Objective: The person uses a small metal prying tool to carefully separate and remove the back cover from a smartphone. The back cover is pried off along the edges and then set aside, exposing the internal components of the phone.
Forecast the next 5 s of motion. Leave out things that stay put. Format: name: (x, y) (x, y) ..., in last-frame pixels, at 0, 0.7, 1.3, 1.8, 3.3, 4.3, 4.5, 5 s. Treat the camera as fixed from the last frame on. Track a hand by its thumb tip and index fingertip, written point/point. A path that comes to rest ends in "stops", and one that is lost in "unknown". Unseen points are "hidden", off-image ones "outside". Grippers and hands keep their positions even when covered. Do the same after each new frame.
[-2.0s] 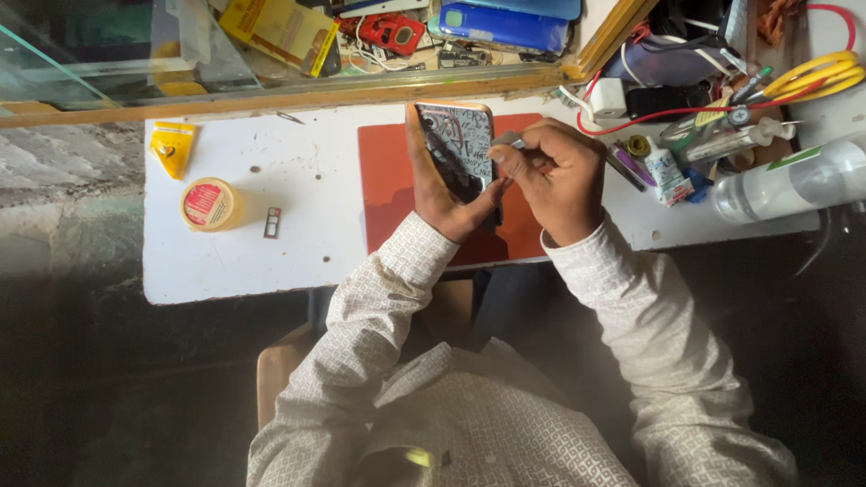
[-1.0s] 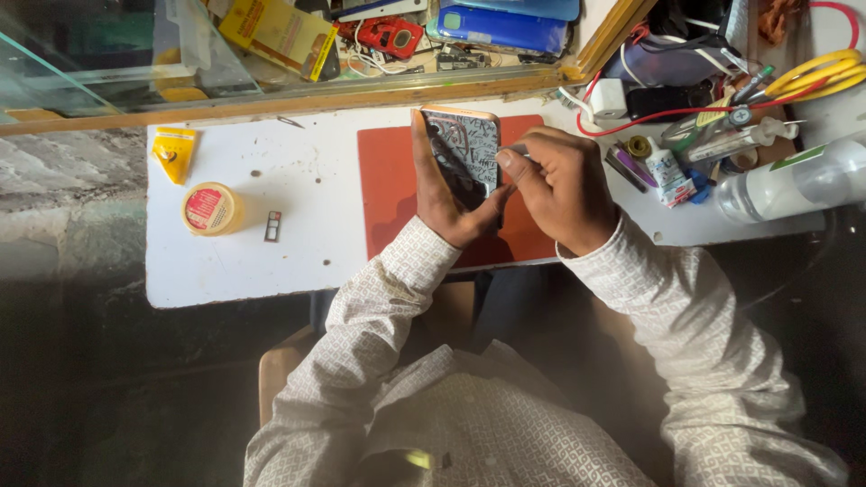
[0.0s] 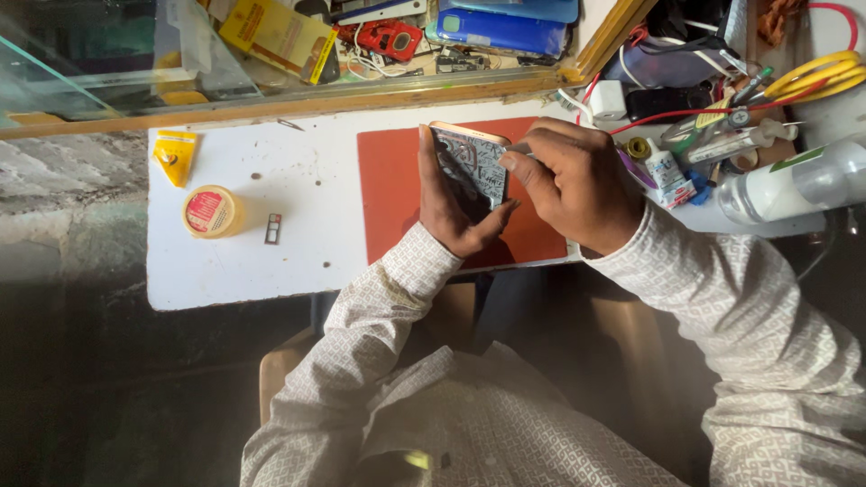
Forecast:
smartphone: (471, 168) (488, 161) (489, 161) (500, 166) (503, 172) (502, 156) stops
phone back cover: (471, 168) (488, 161) (489, 161) (500, 166) (503, 172) (502, 156) stops
small metal prying blade: (518, 149) (586, 128) (549, 157) (531, 139) hidden (506, 110) (507, 109) (516, 114)
left hand: (506, 205)/(420, 127) (511, 194)/(438, 115) (509, 197)/(437, 114) (513, 201)/(454, 121) (517, 201)/(457, 124) (528, 199)/(452, 110) (527, 194)/(455, 109) (526, 192)/(456, 111)
right hand: (507, 156)/(527, 163) (586, 128)/(582, 146) (552, 156)/(583, 167) (535, 143)/(562, 149) (507, 145)/(528, 139) (504, 122)/(545, 122) (502, 122)/(533, 122) (513, 122)/(527, 116)

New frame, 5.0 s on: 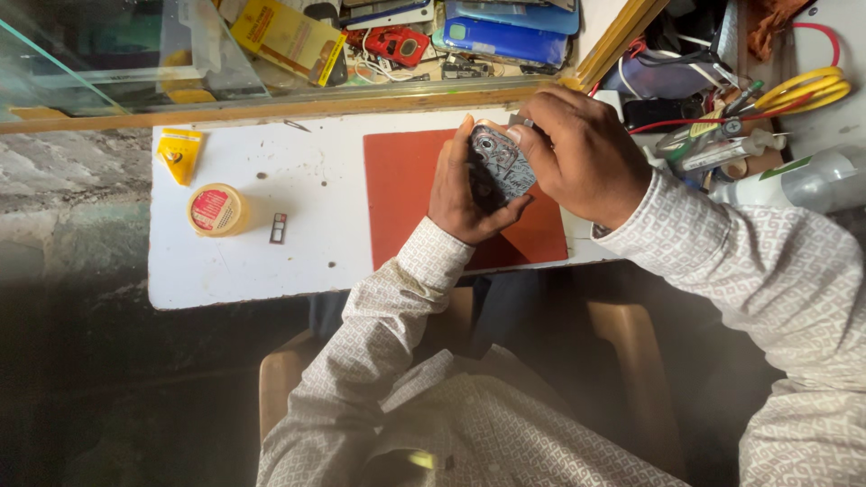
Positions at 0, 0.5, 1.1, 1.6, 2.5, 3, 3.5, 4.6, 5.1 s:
small metal prying blade: (521, 122) (525, 122) (505, 116) (509, 114) (493, 126) (510, 117) (492, 118) (515, 115) (506, 116)
right hand: (517, 129)/(531, 124) (516, 123)/(525, 126) (503, 134)/(514, 119) (509, 124)/(516, 106) (498, 137)/(492, 122) (508, 126)/(508, 115) (489, 122)/(503, 115) (507, 130)/(525, 115) (499, 127)/(507, 116)

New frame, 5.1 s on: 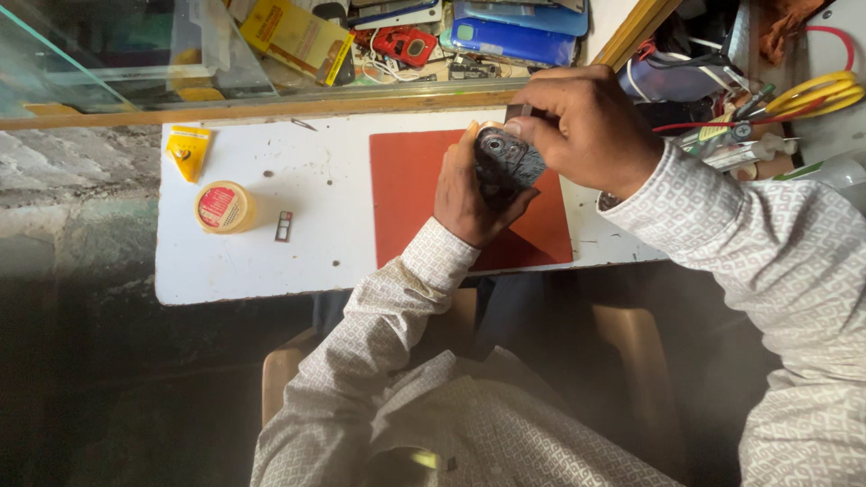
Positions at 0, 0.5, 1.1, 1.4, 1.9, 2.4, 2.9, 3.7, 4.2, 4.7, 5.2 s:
smartphone: (509, 161) (508, 165) (517, 159) (534, 208) (510, 154) (462, 153) (454, 153) (457, 154) (463, 152) (460, 140) (436, 152)
phone back cover: (509, 161) (508, 165) (517, 159) (514, 157) (510, 154) (454, 150) (447, 151) (450, 151) (443, 152) (445, 137) (420, 147)
small metal prying blade: (518, 112) (524, 111) (530, 110) (496, 140) (594, 105) (539, 168) stops
left hand: (533, 190)/(471, 125) (529, 194)/(465, 127) (536, 191)/(479, 124) (548, 219)/(541, 166) (538, 191)/(468, 112) (481, 147)/(407, 100) (465, 143)/(406, 107) (470, 151)/(409, 108) (466, 169)/(418, 97) (446, 153)/(442, 116) (417, 133)/(419, 131)
right hand: (511, 124)/(518, 113) (507, 145)/(501, 130) (527, 126)/(546, 115) (495, 151)/(509, 141) (588, 116)/(585, 127) (533, 186)/(554, 183) (501, 207)/(494, 181) (506, 218)/(493, 185) (482, 189)/(483, 158) (459, 161)/(468, 153) (443, 180)/(448, 146)

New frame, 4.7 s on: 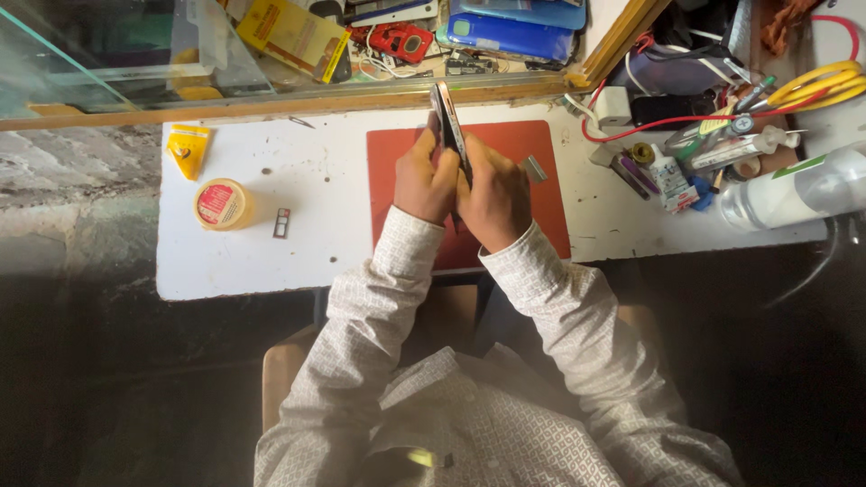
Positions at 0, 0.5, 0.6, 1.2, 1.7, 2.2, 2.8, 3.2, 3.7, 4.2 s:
smartphone: (453, 138) (429, 151) (432, 152) (454, 143) (470, 147) (481, 147) (468, 157) (504, 162) stops
phone back cover: (440, 135) (414, 146) (415, 147) (416, 172) (419, 168) (421, 168) (385, 180) (131, 195) (177, 225) (199, 222)
left hand: (441, 151)/(437, 114) (412, 132)/(414, 129) (411, 132)/(412, 130) (407, 124)/(411, 127) (407, 124)/(419, 121) (405, 128)/(414, 119) (374, 145)/(384, 140) (75, 152)/(87, 151) (167, 167)/(152, 177) (172, 172)/(139, 154)
right hand: (451, 159)/(459, 151) (434, 178)/(439, 144) (437, 178)/(441, 147) (464, 162)/(458, 136) (480, 157)/(474, 140) (491, 157)/(484, 139) (486, 172)/(486, 153) (513, 180)/(515, 164) stops

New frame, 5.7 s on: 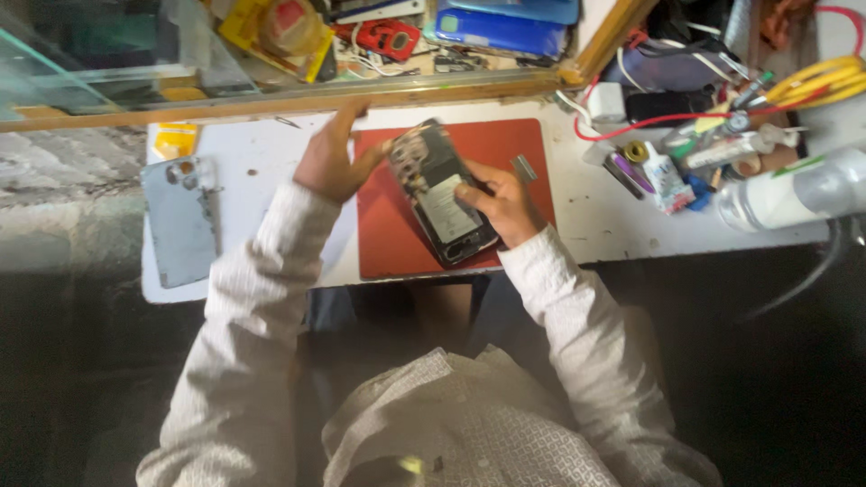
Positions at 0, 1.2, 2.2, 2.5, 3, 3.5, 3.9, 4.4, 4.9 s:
smartphone: (441, 192) (445, 212) stops
grey precision screwdriver: hidden (736, 132) (783, 135) (775, 123) (765, 140) outside outside (552, 259) (476, 271)
left hand: (388, 146)/(365, 95) (401, 261)/(372, 185) (398, 260)/(372, 185) (409, 246)/(378, 175) (724, 162)/(761, 82) (716, 153)/(753, 103) (736, 164)/(737, 109) (502, 266)/(506, 253) (436, 276)/(436, 264)
right hand: (457, 190)/(451, 157) (697, 135)/(738, 111) (773, 117)/(794, 129) (772, 112)/(799, 120) (735, 129)/(763, 136) outside outside (572, 266)/(590, 252) (488, 288)/(502, 272)

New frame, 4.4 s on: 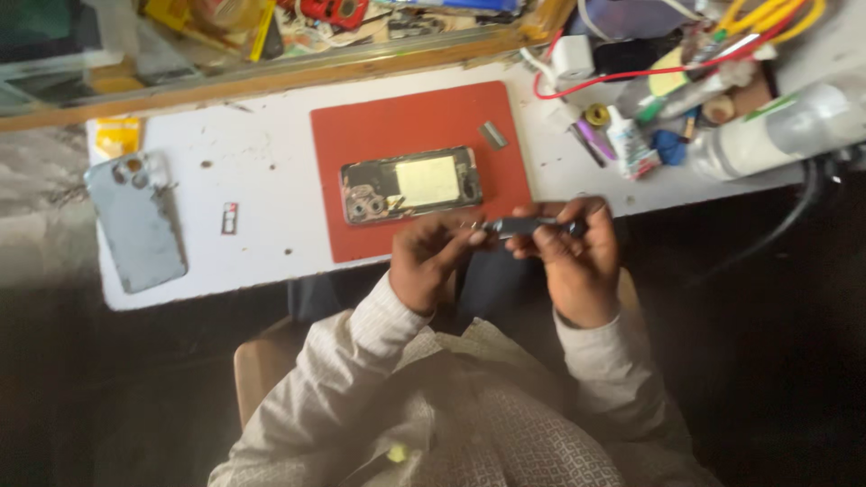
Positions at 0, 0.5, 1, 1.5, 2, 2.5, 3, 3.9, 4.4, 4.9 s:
small metal prying blade: (494, 135) (494, 135) (496, 133) (540, 137) (555, 160) stops
grey precision screwdriver: (521, 226) (449, 246) (439, 282) (439, 300) (451, 258) (474, 261) (480, 247) (484, 225) (561, 200) (553, 226)
left hand: (474, 238)/(478, 224) (409, 254)/(408, 241) (404, 286)/(402, 276) (402, 305)/(401, 294) (410, 268)/(411, 258) (432, 261)/(431, 248) (434, 259)/(445, 247) (428, 236)/(434, 198) (389, 259)/(338, 171) (369, 252)/(331, 194)
right hand: (545, 231)/(563, 215) (461, 262)/(474, 244) (493, 147)/(516, 137) (539, 153)/(555, 149) (556, 178)/(558, 171) (474, 280)/(461, 245) (491, 247)/(481, 241) (487, 227)/(494, 204) (568, 180)/(588, 153) (542, 195)/(534, 188)

